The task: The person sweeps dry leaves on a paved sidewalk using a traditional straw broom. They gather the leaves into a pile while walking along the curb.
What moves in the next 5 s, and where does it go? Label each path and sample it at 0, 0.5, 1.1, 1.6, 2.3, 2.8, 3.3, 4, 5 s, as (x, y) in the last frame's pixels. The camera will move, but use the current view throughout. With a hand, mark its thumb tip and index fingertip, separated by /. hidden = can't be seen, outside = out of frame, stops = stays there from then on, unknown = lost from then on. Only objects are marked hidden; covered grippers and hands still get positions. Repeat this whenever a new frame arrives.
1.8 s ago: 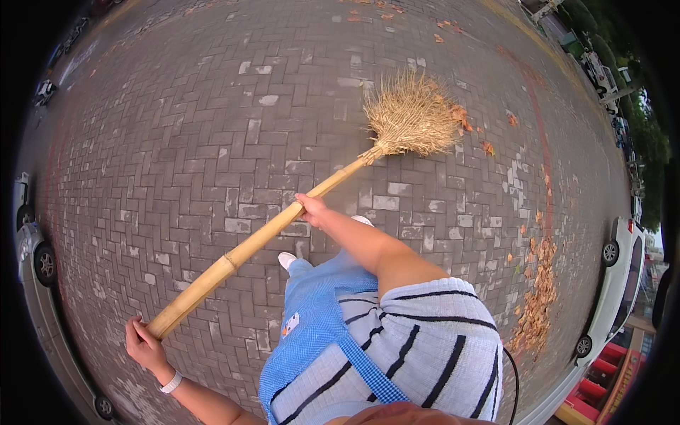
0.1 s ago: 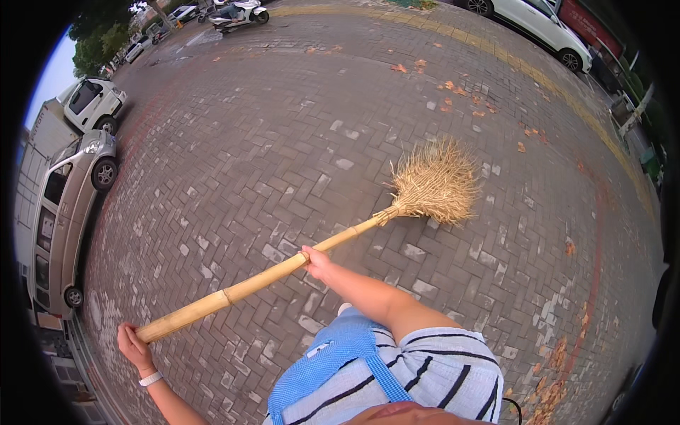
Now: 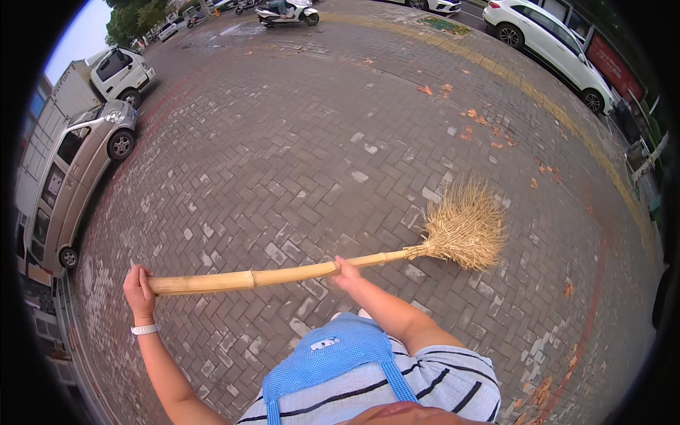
straw broom with bamboo handle: (356, 262) (439, 301) (440, 246) (432, 161) (366, 78) (405, 62) (491, 102) (501, 133) (495, 116)
left hand: (142, 271)/(147, 277) (281, 254)/(280, 256) (292, 172)/(292, 176) (288, 154)/(290, 159) (281, 116)/(281, 123) (360, 39)/(356, 44) (434, 56)/(434, 58) (423, 80)/(421, 85) (516, 69)/(511, 74)
right hand: (338, 255)/(334, 257) (425, 297)/(423, 297) (427, 254)/(426, 255) (417, 179)/(417, 182) (351, 105)/(351, 106) (388, 84)/(387, 86) (481, 131)/(481, 132) (482, 144)/(480, 145) (474, 124)/(473, 126)

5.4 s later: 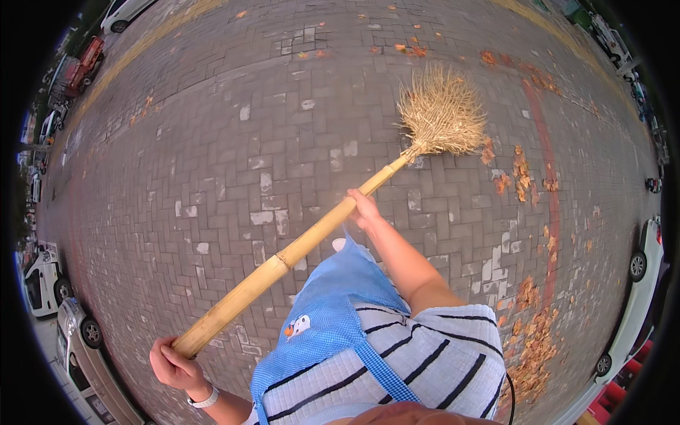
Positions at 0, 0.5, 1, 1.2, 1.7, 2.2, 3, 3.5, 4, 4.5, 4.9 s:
straw broom with bamboo handle: (370, 186) (481, 283) (437, 261) (393, 242) (466, 133) (578, 139) (548, 163) (503, 86) (532, 59) (599, 107) (600, 166)
left hand: (166, 347)/(174, 341) (317, 336)/(320, 334) (313, 423)/(314, 416) outside (498, 398)/(481, 394) (605, 166)/(602, 160) (469, 151)/(460, 151) (511, 153)/(491, 162) (626, 119)/(614, 127) (614, 87)/(611, 86) (584, 112)/(583, 114)
right hand: (351, 192)/(350, 195) (466, 266)/(467, 267) (406, 256)/(407, 255) (362, 256)/(363, 257) (410, 158)/(408, 161) (543, 143)/(541, 146) (514, 162)/(513, 162) (461, 102)/(461, 105) (489, 69)/(487, 71) (572, 111)/(570, 112) (574, 176)/(574, 177)

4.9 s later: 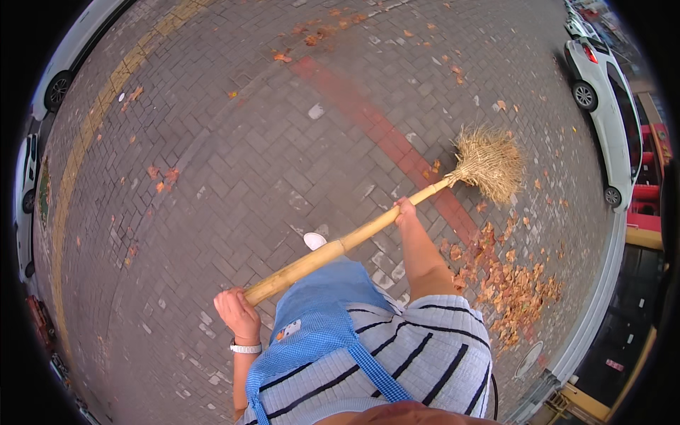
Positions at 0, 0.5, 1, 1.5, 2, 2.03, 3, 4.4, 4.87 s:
straw broom with bamboo handle: (414, 200) (360, 259) (292, 273) (429, 251) (330, 191) (320, 186) (308, 41) (340, 58) (471, 45)
left hand: (238, 294)/(241, 293) (194, 381)/(197, 376) unknown
right hand: (396, 200)/(397, 201) (327, 260)/(326, 262) (246, 276)/(245, 277) (400, 240)/(398, 240) (313, 199)/(314, 199) (302, 197)/(303, 197) (281, 80)/(281, 84) (288, 104)/(289, 108) (421, 62)/(419, 64)

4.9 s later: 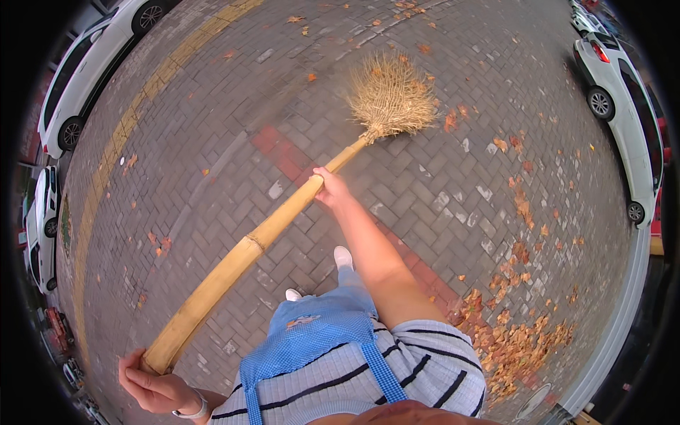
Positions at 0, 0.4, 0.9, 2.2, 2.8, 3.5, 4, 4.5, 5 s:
straw broom with bamboo handle: (333, 166) (435, 202) (345, 211) (447, 155) (430, 268) (381, 346) (430, 296) (488, 149) (509, 188)
pile of dry orange leaves: (513, 345) (513, 345) (513, 345) (513, 345) (529, 350) (510, 349) (510, 349) (545, 307) (536, 337)
left hand: (132, 374)/(133, 357) (249, 276)/(253, 277) (215, 373)/(220, 371) (308, 247)/(310, 244) (242, 201)/(246, 197) (438, 160)/(442, 156) (498, 124)/(493, 121) unknown
right hand: (315, 172)/(315, 174) (422, 204)/(423, 205) (323, 226)/(324, 228) (420, 158)/(420, 160) (409, 252)/(408, 254) (370, 329)/(368, 329) (401, 290)/(400, 286) (486, 137)/(483, 136) (487, 179)/(485, 179)

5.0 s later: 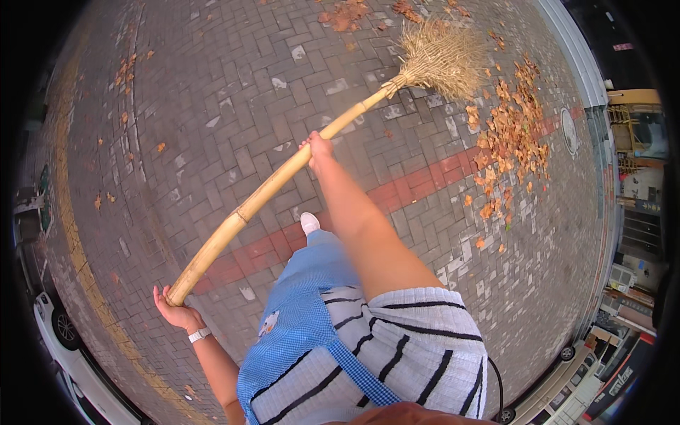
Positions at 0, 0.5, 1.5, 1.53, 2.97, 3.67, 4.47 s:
straw broom with bamboo handle: (333, 129) (415, 263) (416, 154) (410, 145) (193, 150) (361, 145) (314, 189)
pile of dry orange leaves: (512, 130) (512, 130) (528, 124) (528, 119) (520, 123) stops
left hand: (160, 298)/(155, 287) (217, 220)/(215, 207) (193, 290)/(191, 275) (201, 301)/(198, 287) (73, 376)/(70, 362) (98, 228)/(96, 212) (41, 128)/(49, 111)
right hand: (311, 134)/(311, 137) (403, 241)/(400, 242) (382, 161)/(381, 164) (377, 152)/(376, 156) (175, 164)/(175, 169) (323, 143)/(319, 146) (276, 169)/(274, 171)

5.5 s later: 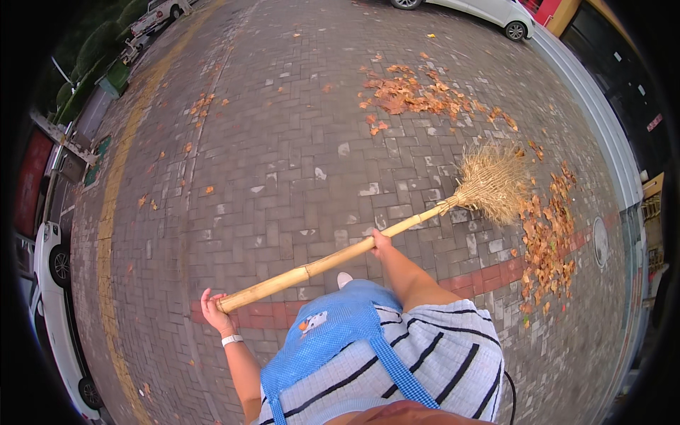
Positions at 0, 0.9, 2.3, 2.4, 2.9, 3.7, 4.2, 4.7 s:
straw broom with bamboo handle: (391, 232) (505, 332) (514, 280) (525, 291) (564, 322) (563, 241) (538, 221) (573, 257)
pile of dry orange leaves: (547, 239) (547, 239) (597, 251) (603, 249) (606, 256) (617, 218) (586, 193) (586, 193)
left hand: (211, 299)/(207, 290) (461, 270)/(460, 259) (412, 378)/(406, 372) (422, 363)/(417, 356) (552, 271)/(551, 265) (569, 340)/(565, 336) (535, 359)/(533, 356) (540, 332)/(537, 330)
right hand: (372, 233)/(372, 235) (480, 330)/(476, 329) (490, 284)/(488, 286) (502, 291)/(499, 293) (545, 318)/(540, 321) (535, 248)/(535, 251) (522, 230)/(521, 232) (551, 259)/(550, 262)

